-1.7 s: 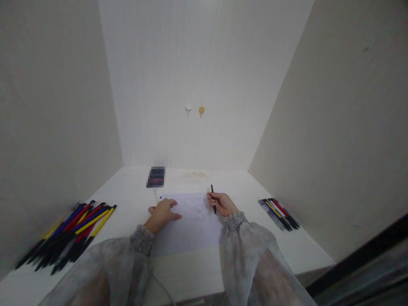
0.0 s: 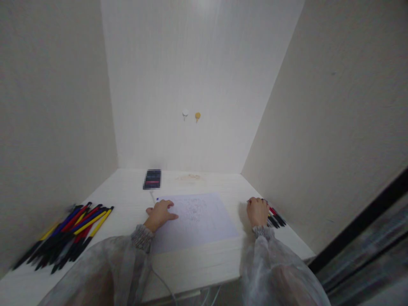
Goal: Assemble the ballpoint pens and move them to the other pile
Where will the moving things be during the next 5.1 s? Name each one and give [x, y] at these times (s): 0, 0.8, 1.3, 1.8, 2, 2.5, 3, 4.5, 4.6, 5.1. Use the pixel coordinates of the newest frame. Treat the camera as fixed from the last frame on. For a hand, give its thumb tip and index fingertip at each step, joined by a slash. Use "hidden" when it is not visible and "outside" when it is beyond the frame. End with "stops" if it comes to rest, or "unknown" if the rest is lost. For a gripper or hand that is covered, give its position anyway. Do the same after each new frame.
yellow pen barrel: [101, 222] [101, 222] [111, 210] [175, 200] [186, 206] [193, 194] [187, 196] stops
black pen grip tip: [81, 247] [81, 247] [123, 233] [160, 221] [172, 225] [178, 194] [172, 194] stops
left hand: [177, 215]/[173, 205] [161, 201]/[159, 199] [108, 218]/[105, 219] [177, 200]/[177, 203] [188, 205]/[185, 210] [172, 191]/[175, 191] [169, 192]/[169, 193] [168, 190]/[167, 195] stops
right hand: [251, 201]/[251, 202] [194, 198]/[193, 200] [193, 199]/[192, 201] [192, 195]/[186, 198] [191, 194]/[188, 201] [202, 189]/[201, 194] [195, 194]/[195, 199] [192, 200]/[194, 199] [193, 199]/[195, 196] [195, 195]/[192, 198]

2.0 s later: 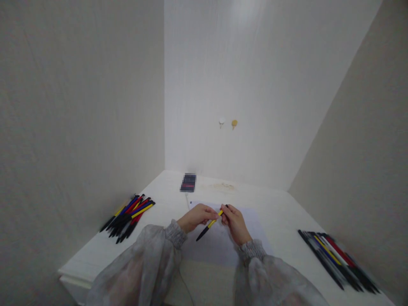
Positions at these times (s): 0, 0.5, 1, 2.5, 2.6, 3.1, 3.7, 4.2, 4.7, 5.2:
yellow pen barrel: [217, 217] [226, 205] [219, 206] [216, 209] [216, 208] [217, 208] [228, 209] [237, 211] [235, 207] [231, 208]
black pen grip tip: [203, 234] [210, 202] [205, 201] [204, 202] [204, 202] [203, 201] [199, 199] [197, 201] [199, 201] [201, 204]
thin ink refill: hidden hidden hidden hidden hidden hidden [212, 203] [209, 206] [210, 208] [211, 213]
left hand: [220, 216]/[217, 221] [205, 198]/[207, 198] [202, 198]/[202, 199] [201, 196]/[200, 201] [201, 196]/[199, 201] [199, 196]/[198, 201] [195, 194]/[195, 198] [194, 194]/[193, 198] [195, 194]/[194, 200] [199, 196]/[197, 201]
right hand: [224, 205]/[220, 212] [236, 202]/[235, 207] [228, 206]/[228, 211] [224, 211]/[226, 211] [226, 211]/[228, 208] [228, 207]/[225, 210] [234, 209]/[235, 208] [241, 208]/[240, 205] [242, 208]/[241, 209] [231, 209]/[230, 211]

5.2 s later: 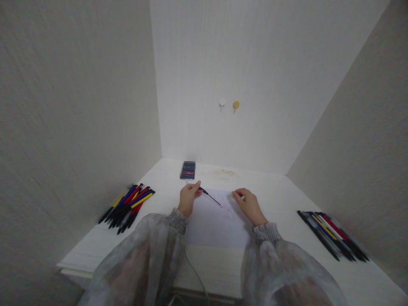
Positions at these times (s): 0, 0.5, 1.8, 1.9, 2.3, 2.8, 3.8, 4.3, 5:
yellow pen barrel: [234, 193] [237, 199] [237, 199] [237, 199] [235, 198] [246, 206] [248, 208] stops
black pen grip tip: [203, 190] [199, 189] hidden hidden hidden hidden hidden [200, 208] [200, 208]
thin ink refill: [214, 199] [221, 202] [222, 212] stops
left hand: [200, 182]/[199, 188] [196, 181]/[195, 187] [213, 208]/[209, 209] [212, 208]/[209, 209] [208, 199]/[205, 201] [203, 204]/[201, 202] [210, 208]/[208, 208] [203, 189]/[200, 192] [180, 176]/[180, 180]
right hand: [234, 194]/[232, 196] [226, 206]/[223, 208] [222, 211]/[225, 217] [221, 212]/[224, 216] [238, 197]/[240, 200] [249, 209]/[251, 209] [236, 209]/[236, 210] [245, 188]/[244, 193] [292, 186]/[294, 190]

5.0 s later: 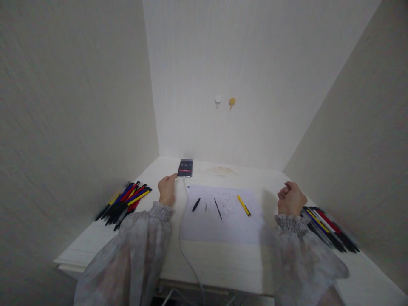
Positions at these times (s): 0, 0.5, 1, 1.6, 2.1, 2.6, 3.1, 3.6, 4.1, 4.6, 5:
black pen grip tip: [196, 205] [196, 205] [196, 205] [196, 205] [196, 205] [196, 205] [196, 205] [196, 205] [200, 200] [196, 180] [200, 183]
thin ink refill: [218, 208] [218, 208] [218, 208] [216, 207] [215, 199] [209, 199] [209, 198] [212, 193] [214, 191] [210, 192] [209, 191]
small pen spring: [206, 207] [206, 207] [206, 207] [206, 197] [206, 188] [204, 182] [207, 185] hidden hidden hidden hidden
left hand: [177, 173]/[176, 178] [172, 175]/[171, 179] [208, 198]/[200, 199] [205, 205]/[203, 206] [206, 187]/[204, 192] [205, 180]/[203, 186] [207, 183]/[206, 188] [207, 184]/[206, 187] [205, 194]/[201, 199] [195, 177]/[196, 179] [198, 177]/[199, 181]
right hand: [287, 182]/[288, 186] [289, 192]/[294, 196] [230, 194]/[233, 199] [222, 211]/[221, 210] [216, 207]/[216, 207] [211, 209]/[212, 208] [211, 206]/[212, 206] [211, 200]/[211, 201] [215, 197]/[215, 200] [216, 199]/[213, 202] [217, 197]/[214, 199]

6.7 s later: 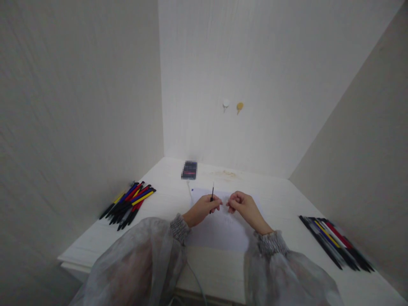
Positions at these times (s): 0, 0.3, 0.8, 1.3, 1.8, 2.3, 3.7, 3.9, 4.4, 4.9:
yellow pen barrel: hidden hidden [249, 213] [230, 205] [227, 207] [227, 201] [224, 199] [221, 202] stops
black pen grip tip: [212, 201] [211, 202] [208, 199] [206, 196] [206, 195] [207, 193] [209, 195] [211, 199] [211, 199] [212, 202]
thin ink refill: [213, 191] [212, 191] [207, 187] [204, 184] [205, 184] [208, 185] [214, 196] hidden hidden hidden
left hand: [222, 201]/[221, 205] [223, 201]/[221, 205] [218, 197]/[217, 199] [218, 197]/[217, 195] [220, 198]/[219, 197] [218, 194]/[216, 189] [212, 198]/[211, 196] [212, 201]/[214, 196] [212, 201]/[213, 199] [214, 201]/[215, 201]
right hand: [229, 201]/[229, 203] [224, 200]/[223, 203] [248, 206]/[251, 206] [231, 205]/[231, 207] [227, 207]/[226, 208] [227, 200]/[227, 200] [228, 200]/[225, 199] [225, 202]/[221, 201] stops

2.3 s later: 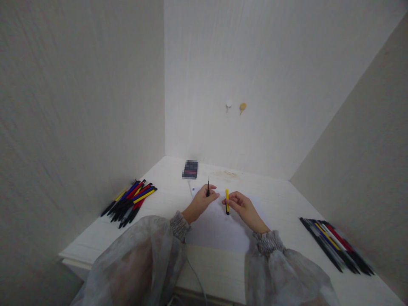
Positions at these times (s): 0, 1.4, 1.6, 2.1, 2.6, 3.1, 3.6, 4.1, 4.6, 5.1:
black pen grip tip: [208, 193] [210, 195] [211, 199] [212, 199] [213, 202] [211, 197] stops
thin ink refill: [208, 184] [215, 196] hidden hidden hidden hidden hidden hidden hidden hidden
left hand: [219, 194]/[217, 189] [212, 198]/[212, 196] [213, 201]/[214, 196] [213, 201]/[213, 198] [215, 201]/[216, 201] [213, 198]/[215, 199] [211, 197]/[212, 196] stops

